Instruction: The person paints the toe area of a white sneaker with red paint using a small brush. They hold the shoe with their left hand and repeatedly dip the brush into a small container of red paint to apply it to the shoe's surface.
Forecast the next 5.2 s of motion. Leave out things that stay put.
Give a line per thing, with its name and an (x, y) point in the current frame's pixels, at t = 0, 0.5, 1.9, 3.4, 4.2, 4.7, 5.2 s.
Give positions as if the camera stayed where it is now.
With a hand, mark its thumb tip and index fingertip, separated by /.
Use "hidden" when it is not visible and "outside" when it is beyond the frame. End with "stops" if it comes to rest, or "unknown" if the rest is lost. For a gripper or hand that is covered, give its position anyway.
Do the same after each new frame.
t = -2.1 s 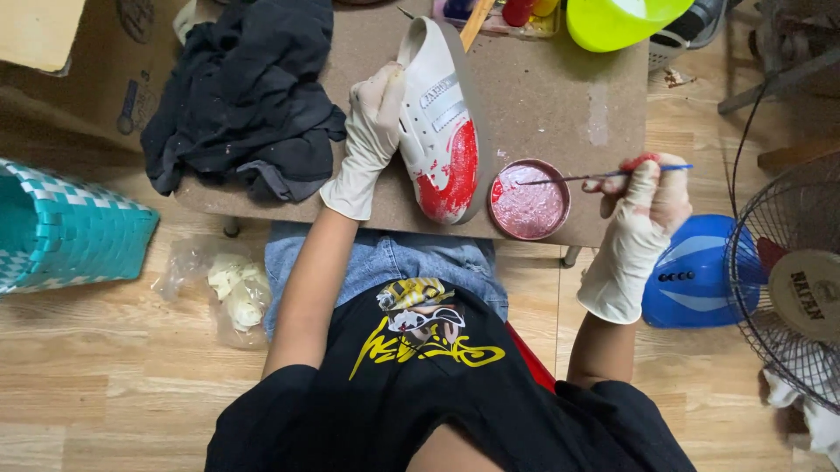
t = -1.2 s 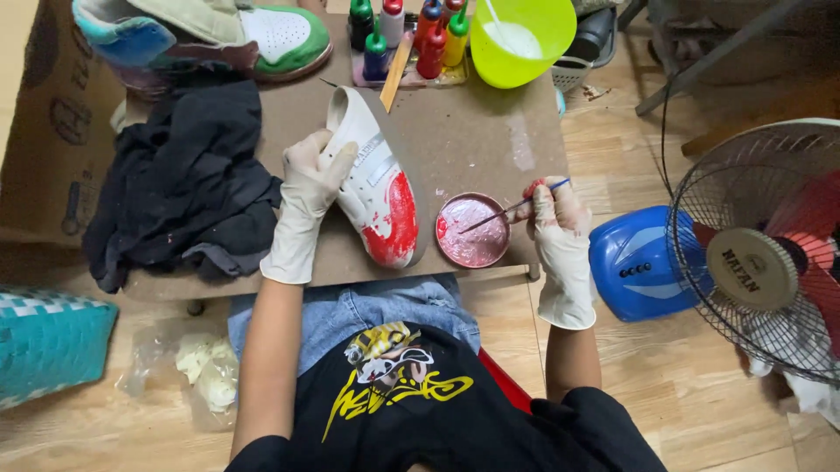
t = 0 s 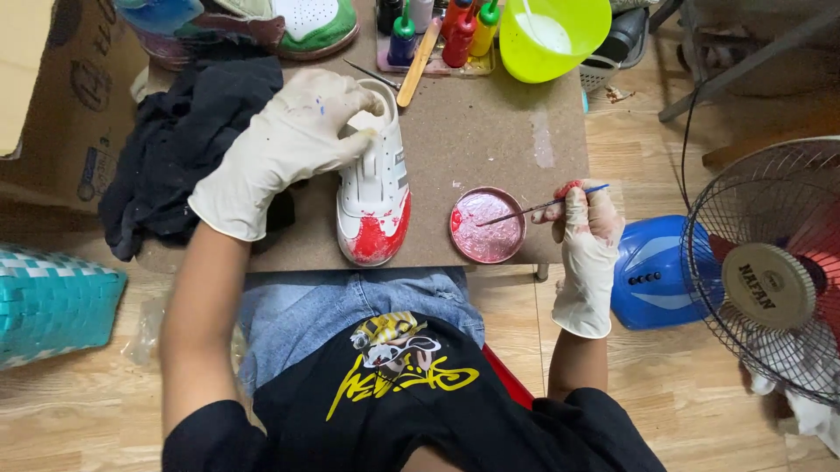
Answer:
thin blue-handled paintbrush: (541, 206) (545, 205) (511, 191) (507, 197) (524, 193) (535, 189) (548, 183)
right hand: (574, 187)/(563, 196) (581, 186)/(570, 196) (538, 177)/(531, 185) (531, 179)/(521, 191) (560, 174)/(550, 183) (578, 170)/(567, 181) (592, 167)/(583, 173)

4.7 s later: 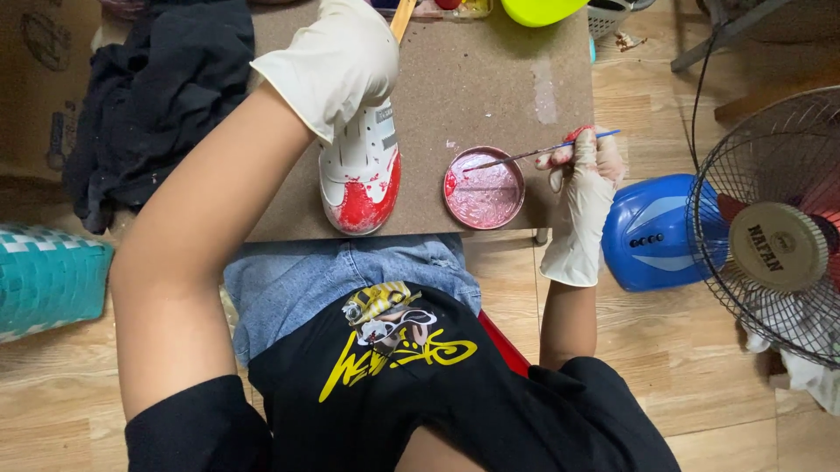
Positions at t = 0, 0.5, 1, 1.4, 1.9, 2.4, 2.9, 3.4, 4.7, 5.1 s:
white sneaker with red-painted toe: (361, 139) (361, 138) (363, 140) (328, 149) (328, 149) (328, 149) (328, 149) (344, 153) (350, 144) (351, 142)
thin blue-handled paintbrush: (539, 151) (554, 144) (586, 101) (584, 74) (484, 92) (468, 129) (548, 105) (552, 136) (474, 149) (440, 166)
left hand: (365, 101)/(361, 68) (353, 93)/(354, 71) (381, 103)/(352, 88) (470, 132)/(456, 101) (499, 109)/(487, 83) (473, 124)/(472, 110) (337, 118)/(328, 103) (365, 103)/(346, 82) (380, 82)/(364, 97) (379, 77)/(359, 95)
right hand: (587, 129)/(575, 142) (602, 125)/(592, 132) (594, 103)/(605, 103) (579, 93)/(593, 79) (544, 130)/(533, 114) (540, 143)/(527, 136) (584, 86)/(575, 97) (575, 119)/(572, 132) (490, 130)/(489, 139) (452, 156)/(453, 160)

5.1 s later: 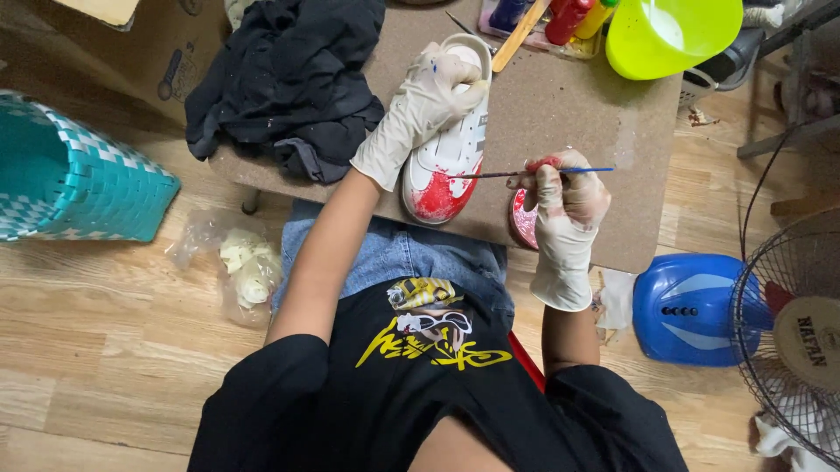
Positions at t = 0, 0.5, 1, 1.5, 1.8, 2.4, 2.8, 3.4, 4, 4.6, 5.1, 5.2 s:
white sneaker with red-painted toe: (451, 131) (460, 119) (456, 111) (463, 105) (462, 107) stops
thin blue-handled paintbrush: (529, 173) (549, 173) (551, 164) (544, 169) (534, 169) (530, 171) (532, 174) (532, 175) (523, 175) (509, 171) stops
left hand: (482, 84)/(459, 96) (486, 65)/(472, 78) (483, 75)/(475, 76) (477, 74)/(472, 73) stops
right hand: (545, 166)/(543, 170) (575, 165)/(565, 172) (579, 161)/(570, 165) (561, 168)/(549, 172) (550, 167)/(540, 172) (544, 170)/(531, 176) (547, 172)/(533, 175) (549, 173)/(535, 176) (535, 173)/(523, 175) (514, 168)/(501, 173) (522, 167)/(512, 168) (521, 168)/(509, 169)

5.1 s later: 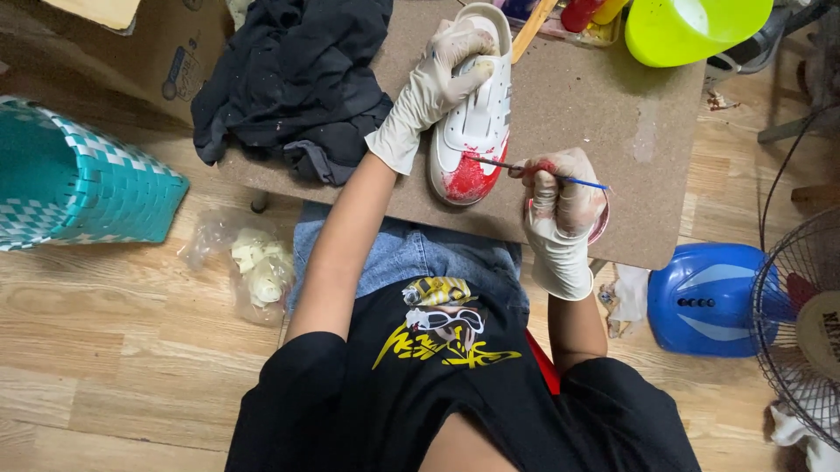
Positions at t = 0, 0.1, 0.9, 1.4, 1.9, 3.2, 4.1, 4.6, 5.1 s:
thin blue-handled paintbrush: (535, 172) (532, 172) (525, 181) (529, 179) (520, 183) (522, 182) (518, 188) (509, 193) (521, 190)
right hand: (545, 170)/(533, 170) (543, 171)/(529, 171) (532, 178)/(520, 181) (536, 176)/(523, 185) (527, 178)/(511, 186) (529, 181)/(516, 185) (520, 184)/(513, 186) (515, 193)/(509, 192) (526, 179)/(512, 185)

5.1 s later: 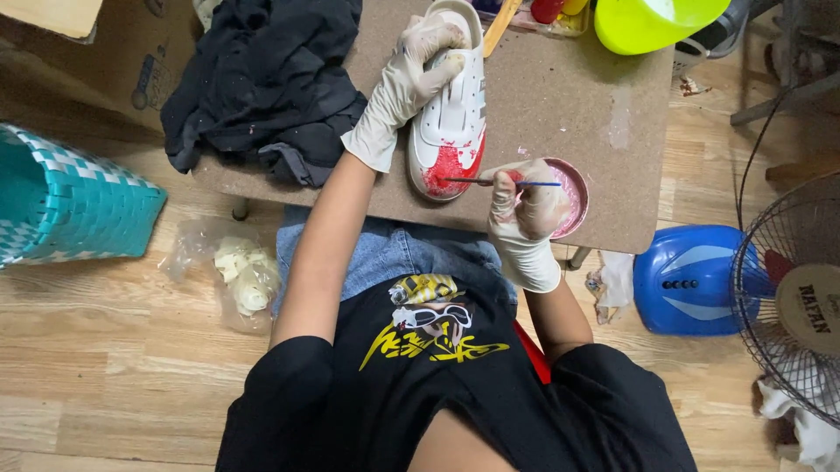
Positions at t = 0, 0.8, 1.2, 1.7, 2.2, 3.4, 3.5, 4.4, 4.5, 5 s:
white sneaker with red-painted toe: (450, 101) (451, 104) (451, 102) (476, 104) (450, 116) stops
thin blue-handled paintbrush: (499, 182) (516, 183) (524, 178) (620, 180) (554, 187) (563, 186) (558, 179) (558, 180) (554, 184) (556, 170)
left hand: (461, 63)/(463, 54) (464, 62)/(463, 55) (488, 75)/(466, 60) (449, 44)/(446, 34) (429, 64)/(412, 87) (431, 66)/(422, 91) stops
right hand: (502, 171)/(490, 177) (518, 171)/(502, 177) (532, 176)/(517, 175) (642, 187)/(654, 179) (570, 189)/(557, 185) (570, 185)/(552, 182) (573, 182)/(555, 178) (571, 180)/(558, 177) (566, 183)/(551, 179) (567, 173)/(550, 169)

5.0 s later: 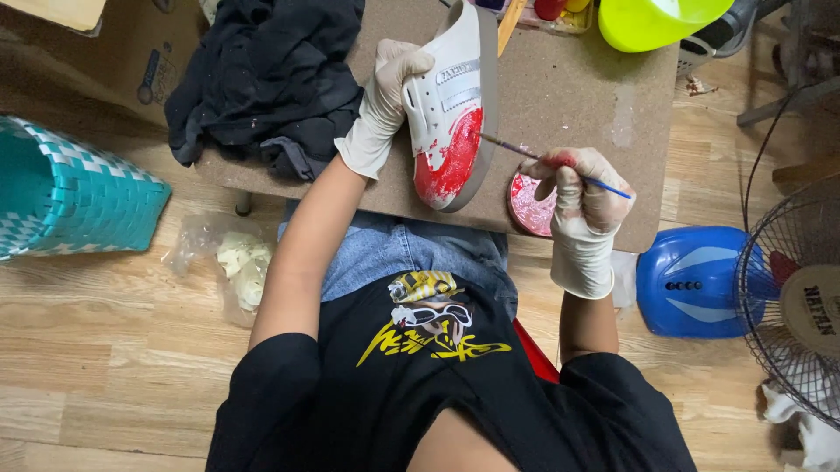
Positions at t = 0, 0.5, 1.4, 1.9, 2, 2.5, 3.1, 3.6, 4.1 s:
white sneaker with red-painted toe: (453, 106) (452, 107) (458, 108) (447, 108) (446, 109) (447, 110) (448, 103) (463, 82) (463, 82)
thin blue-handled paintbrush: (553, 165) (557, 158) (571, 157) (618, 164) (611, 160) (604, 164) (621, 163) (637, 164) (607, 168)
left hand: (430, 64)/(420, 86) (430, 63)/(420, 87) (431, 62)/(411, 85) (428, 74)/(424, 73) (429, 73)/(423, 73) (426, 73)/(423, 75) (433, 61)/(428, 66) (530, 125)/(549, 84) (543, 257)/(548, 147)
right hand: (564, 168)/(548, 165) (569, 164)/(556, 161) (599, 154)/(583, 152) (634, 143)/(611, 160) (629, 140)/(605, 155) (616, 147)/(595, 164) (630, 144)/(607, 162) (654, 148)/(631, 161) (615, 154)/(597, 167)

